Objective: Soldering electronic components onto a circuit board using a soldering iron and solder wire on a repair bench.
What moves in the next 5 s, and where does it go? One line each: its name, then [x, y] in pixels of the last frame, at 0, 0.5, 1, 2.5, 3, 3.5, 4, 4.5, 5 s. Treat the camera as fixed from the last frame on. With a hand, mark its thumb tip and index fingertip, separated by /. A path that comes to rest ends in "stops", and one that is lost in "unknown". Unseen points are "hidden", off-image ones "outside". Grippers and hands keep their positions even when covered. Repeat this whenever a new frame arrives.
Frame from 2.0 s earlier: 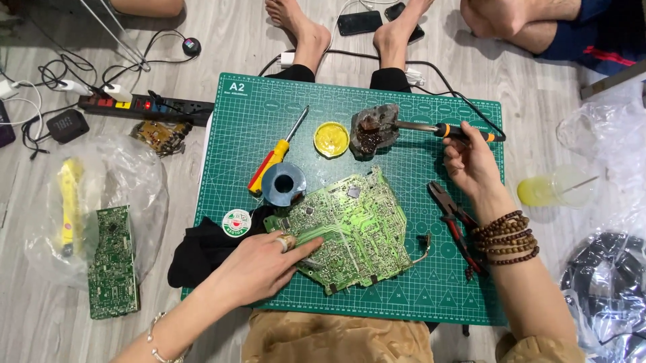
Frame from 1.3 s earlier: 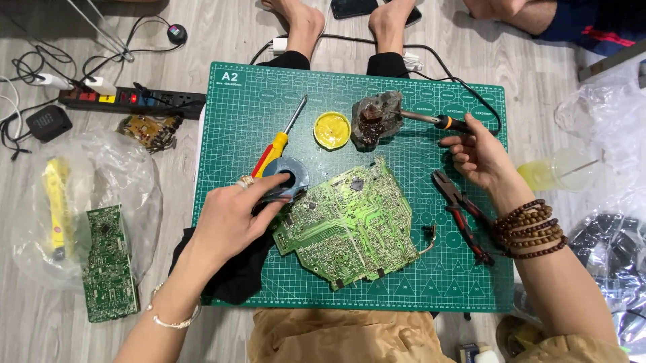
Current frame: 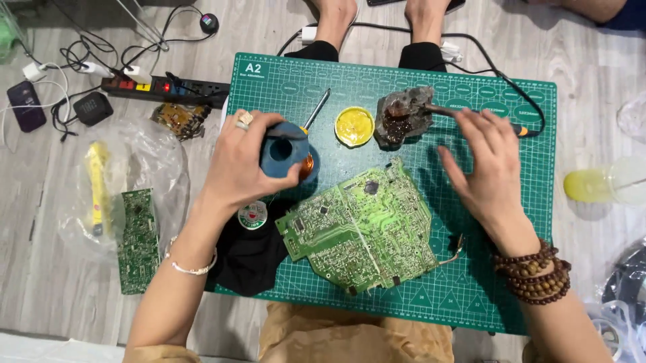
blue spool of copper wire: [287, 154] [366, 171] [388, 172] [334, 156] [336, 147] stops
red and black cutting pliers: [516, 246] [516, 246] [516, 246] [516, 246] [516, 246] [516, 246] [500, 217] [515, 234] [499, 222]
black curved tweezers: [285, 136] [330, 130] [347, 134] hidden [430, 182] [447, 188] [435, 166] [429, 163] [428, 169]
left hand: [301, 164]/[285, 119] [338, 163]/[352, 115] [355, 161]/[368, 114] [336, 174]/[355, 135] [444, 180]/[449, 175] [459, 187]/[460, 182] [457, 173]/[466, 166] [461, 168]/[463, 167] [461, 175]/[466, 171]
right hand: [439, 143]/[456, 108] [377, 204]/[372, 132] [375, 191]/[371, 140] [452, 175]/[440, 174] [473, 181]/[462, 180] [495, 183]/[484, 178] [481, 239]/[501, 235] [487, 266]/[497, 267] [460, 252]/[480, 254]

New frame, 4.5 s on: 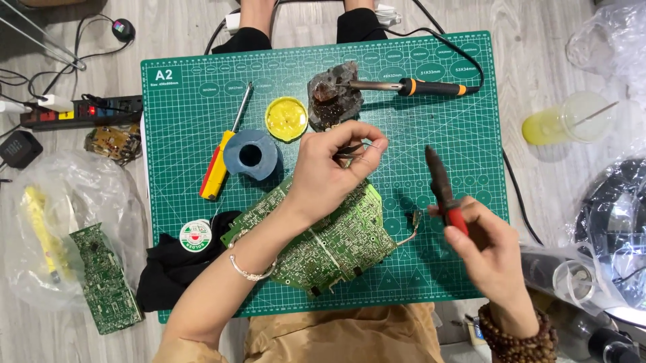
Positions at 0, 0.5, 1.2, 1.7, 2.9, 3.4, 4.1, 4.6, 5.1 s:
red and black cutting pliers: [447, 200] [422, 193] [419, 195] [420, 195] [440, 215] [435, 213] [436, 178] [434, 172] [434, 172]
black curved tweezers: [350, 150] [350, 157] [351, 161] [353, 162] [392, 163] [377, 155] [377, 166] [356, 186] [331, 255]
left hand: [381, 147]/[384, 146] [382, 155]/[386, 150] [382, 159]/[385, 152] [381, 149]/[390, 150] [400, 178]/[393, 170] [387, 167]/[383, 162] [385, 179]/[390, 174] [363, 201]/[370, 195] [337, 231]/[349, 220]
right hand: [443, 233]/[452, 232] [412, 227]/[429, 224] [412, 222]/[425, 219] [414, 211]/[422, 223] [445, 235]/[460, 235] [441, 239]/[455, 238] [433, 192]/[453, 193] [381, 215]/[383, 207] [369, 236]/[370, 232]

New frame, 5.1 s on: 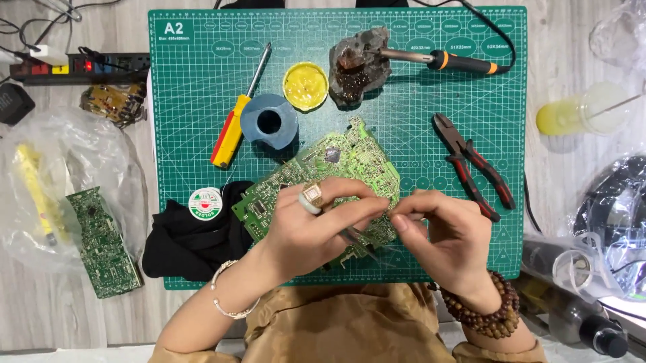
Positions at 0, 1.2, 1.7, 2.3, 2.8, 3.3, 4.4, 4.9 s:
large green circuit board: [326, 195] [326, 195] [326, 195] [326, 195] [326, 195] [326, 195] [326, 195] [354, 190]
black curved tweezers: [356, 240] [357, 240] [351, 223] [335, 186] [336, 181] [341, 213] [283, 238] [302, 242]
left hand: [363, 214]/[380, 206] [380, 230]/[383, 219] [370, 221]/[367, 210] [366, 211]/[365, 210] [335, 193]/[356, 186] [335, 220]/[348, 212] [281, 242]/[291, 240] [308, 246]/[314, 247]
right hand: [393, 220]/[396, 217] [402, 226]/[381, 216] [392, 220]/[381, 202] [373, 212]/[385, 197] [378, 211]/[391, 197] [375, 215]/[389, 201] [392, 181]/[401, 160] [418, 161]/[415, 145]

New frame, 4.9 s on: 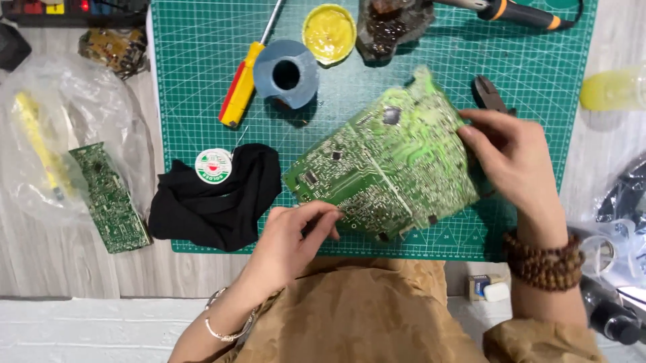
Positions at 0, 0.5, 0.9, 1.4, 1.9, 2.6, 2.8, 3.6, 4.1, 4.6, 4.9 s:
black and orange soldering iron: [491, 8] [491, 8] [491, 8] [537, 84] [558, 117] [583, 115] [591, 120] [478, 169] [456, 175] stops
large green circuit board: [389, 161] [367, 157] [375, 153] stops
black curved tweezers: [328, 214] [335, 213] [339, 213] [346, 213] [365, 190] [376, 121] [412, 78] [356, 204] [359, 202] stops
left hand: [334, 219]/[340, 220] [342, 209]/[345, 211] [338, 211]/[341, 206] [342, 218]/[342, 211] [358, 193]/[362, 191] [370, 125]/[365, 126] [407, 81]/[397, 79] [347, 205]/[343, 207] [347, 209]/[349, 201] stops
right hand: [462, 133]/[461, 115] [433, 109]/[423, 86] [551, 42]/[499, 50] unknown

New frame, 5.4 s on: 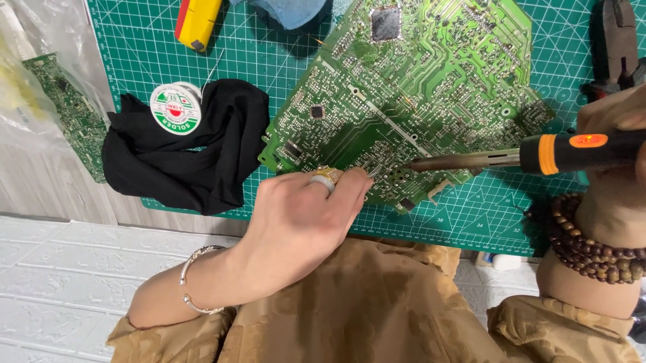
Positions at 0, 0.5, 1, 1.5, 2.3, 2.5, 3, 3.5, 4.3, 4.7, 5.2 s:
black and orange soldering iron: [535, 154] [590, 107] outside outside outside [615, 108] [532, 138] [532, 139] [530, 143] [528, 145] [526, 148]
black curved tweezers: [372, 173] hidden hidden hidden hidden [356, 183] [370, 179] [373, 173] stops
left hand: [355, 183]/[358, 175] [353, 184]/[351, 179] [345, 189]/[338, 189] [341, 185]/[333, 188] [339, 183]/[337, 186] [346, 184]/[345, 183] [358, 179]/[358, 176] stops
right hand: [632, 140]/[613, 171] outside outside outside outside outside outside/[612, 105] outside/[607, 107] outside/[602, 113] [642, 114]/[597, 115] [641, 122]/[596, 124]

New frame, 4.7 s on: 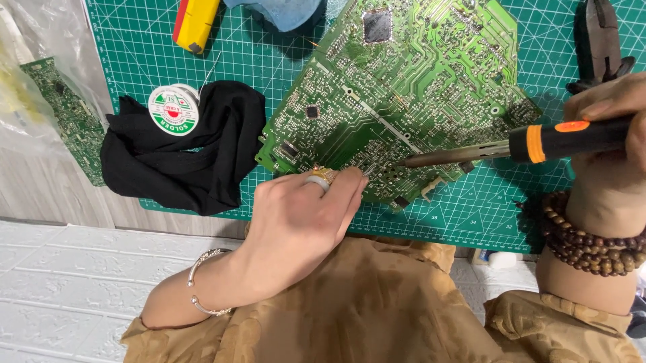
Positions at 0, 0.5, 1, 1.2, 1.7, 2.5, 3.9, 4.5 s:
black and orange soldering iron: [523, 144] [521, 148] [516, 148] [516, 148] [576, 107] outside [516, 140] [517, 144]
left hand: [354, 180]/[357, 171] [355, 179]/[355, 173] [351, 179]/[353, 176] [352, 179]/[353, 173] [346, 182]/[344, 176] [330, 184]/[325, 189] [352, 180]/[351, 177] [355, 179]/[354, 176]
right hand: [635, 113]/[591, 113] [634, 120]/[589, 122] [629, 119]/[589, 121] [628, 120]/[587, 121] outside outside [644, 99]/[590, 104] [633, 111]/[581, 116]

